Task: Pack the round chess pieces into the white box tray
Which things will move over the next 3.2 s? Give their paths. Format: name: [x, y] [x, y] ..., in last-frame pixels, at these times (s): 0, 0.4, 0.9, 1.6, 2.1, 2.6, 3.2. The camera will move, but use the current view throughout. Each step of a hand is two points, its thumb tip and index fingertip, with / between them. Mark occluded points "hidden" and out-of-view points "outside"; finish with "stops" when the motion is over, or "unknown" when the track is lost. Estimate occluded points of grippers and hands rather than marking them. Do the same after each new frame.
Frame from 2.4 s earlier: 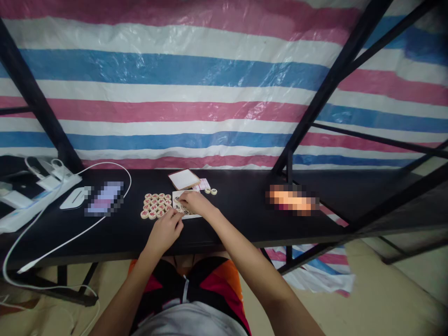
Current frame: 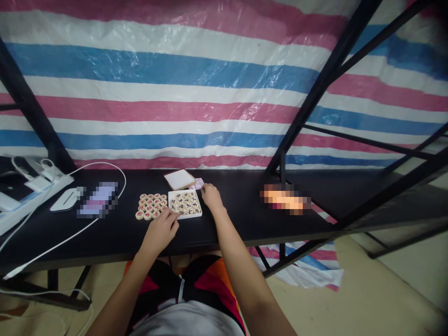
folded pink and white paper: [198, 184] [198, 184] [198, 184] [198, 183] [204, 191] [203, 190] [187, 205]
round chess piece with black marking: [203, 190] [199, 186] [173, 195] stops
right hand: [205, 189]/[202, 189] [199, 185]/[197, 186] [174, 197]/[171, 198] [203, 183]/[199, 177] [208, 189]/[211, 184] [203, 185]/[204, 183] [194, 194]/[192, 189]

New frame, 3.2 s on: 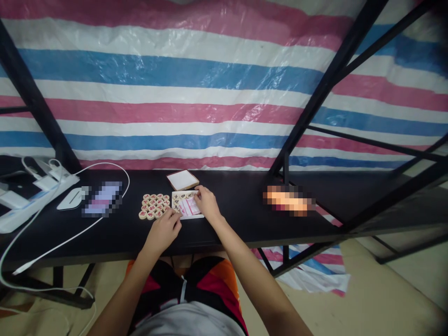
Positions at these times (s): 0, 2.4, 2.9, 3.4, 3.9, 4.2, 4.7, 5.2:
right hand: [196, 194]/[194, 190] [301, 215]/[309, 201] [299, 212]/[310, 202] [299, 212]/[311, 202] [300, 213]/[310, 202] [299, 211]/[310, 202] [297, 210]/[310, 203] [297, 208]/[310, 204]

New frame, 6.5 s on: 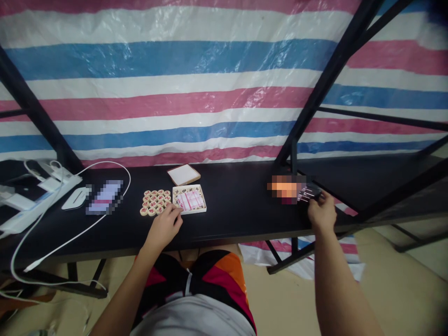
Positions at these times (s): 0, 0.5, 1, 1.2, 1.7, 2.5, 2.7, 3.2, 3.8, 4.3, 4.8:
round chess piece with red marking: [143, 211] [143, 211] [143, 211] [143, 211] [145, 211] [142, 213] [156, 210] [195, 205] [202, 205] stops
left hand: [178, 215]/[183, 211] [179, 215]/[183, 211] [179, 215]/[183, 211] [178, 216]/[184, 211] [150, 205]/[153, 200] [143, 215]/[144, 213] [159, 212]/[160, 208] [196, 206]/[198, 207] [201, 211]/[205, 208] [164, 213]/[167, 208] [153, 217]/[152, 215]
right hand: [312, 200]/[321, 192] [299, 195]/[321, 192] [305, 194]/[327, 189] [269, 198]/[267, 192] [212, 190]/[209, 189] [212, 192]/[208, 192] [209, 191]/[206, 191] [202, 193]/[199, 192] stops

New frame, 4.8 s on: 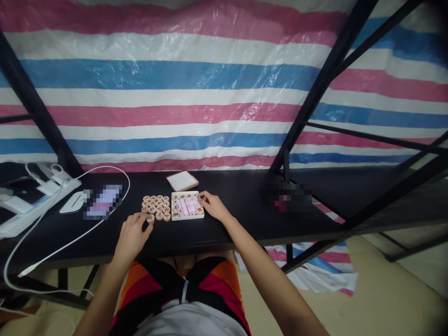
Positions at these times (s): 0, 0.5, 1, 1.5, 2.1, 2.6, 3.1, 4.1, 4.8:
round chess piece with red marking: [150, 218] [183, 213] [192, 212] stops
round chess piece with red marking: [159, 217] [159, 217] [158, 217] [158, 217] [181, 211] [185, 213] stops
round chess piece with red marking: [167, 217] [167, 217] [167, 217] [167, 217] [167, 217] [167, 217] [167, 217] [172, 210] [177, 213]
left hand: [152, 222]/[151, 220] [181, 213]/[182, 212] [181, 211]/[184, 206] [159, 221]/[161, 218] [182, 212]/[183, 215] [174, 213]/[177, 210] [162, 220]/[165, 214] [171, 210]/[173, 206] [147, 213]/[148, 208]

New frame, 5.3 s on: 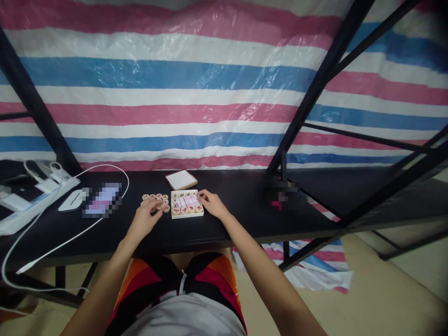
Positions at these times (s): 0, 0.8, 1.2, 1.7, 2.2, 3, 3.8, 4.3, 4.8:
round chess piece with red marking: [146, 197] [146, 197] [146, 197] [146, 197] [146, 197] [144, 198] [189, 200] hidden hidden
left hand: [162, 206]/[164, 203] [146, 207]/[146, 202] [141, 210]/[142, 209] [150, 205]/[150, 202] unknown

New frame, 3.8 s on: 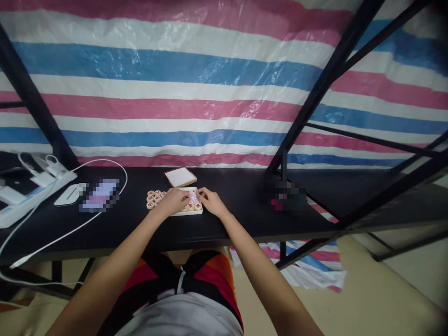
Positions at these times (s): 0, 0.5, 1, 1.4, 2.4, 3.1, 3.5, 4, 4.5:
round chess piece with red marking: [150, 205] [149, 206] [148, 206] [175, 201] [175, 202] hidden hidden hidden hidden
round chess piece with red marking: [150, 199] [150, 199] [150, 199] [150, 199] [149, 199] [155, 196] [172, 197] [174, 196] hidden
round chess piece with red marking: [150, 193] [150, 193] [150, 193] [150, 193] [150, 193] [150, 193] [150, 193] [153, 194] [178, 195]
left hand: [189, 198]/[188, 203] [156, 198]/[158, 196] [149, 209]/[148, 208] [177, 201]/[177, 200] [148, 197]/[151, 194] [157, 197]/[158, 192] [174, 198]/[176, 198] [152, 194]/[156, 193] [180, 197]/[182, 198]
right hand: [199, 196]/[196, 194] [199, 196]/[196, 194] [200, 191]/[197, 195] [201, 190]/[197, 196] [200, 192]/[197, 194] [204, 188]/[205, 188] [202, 188]/[200, 189] [199, 187]/[198, 188] [198, 187]/[197, 188]

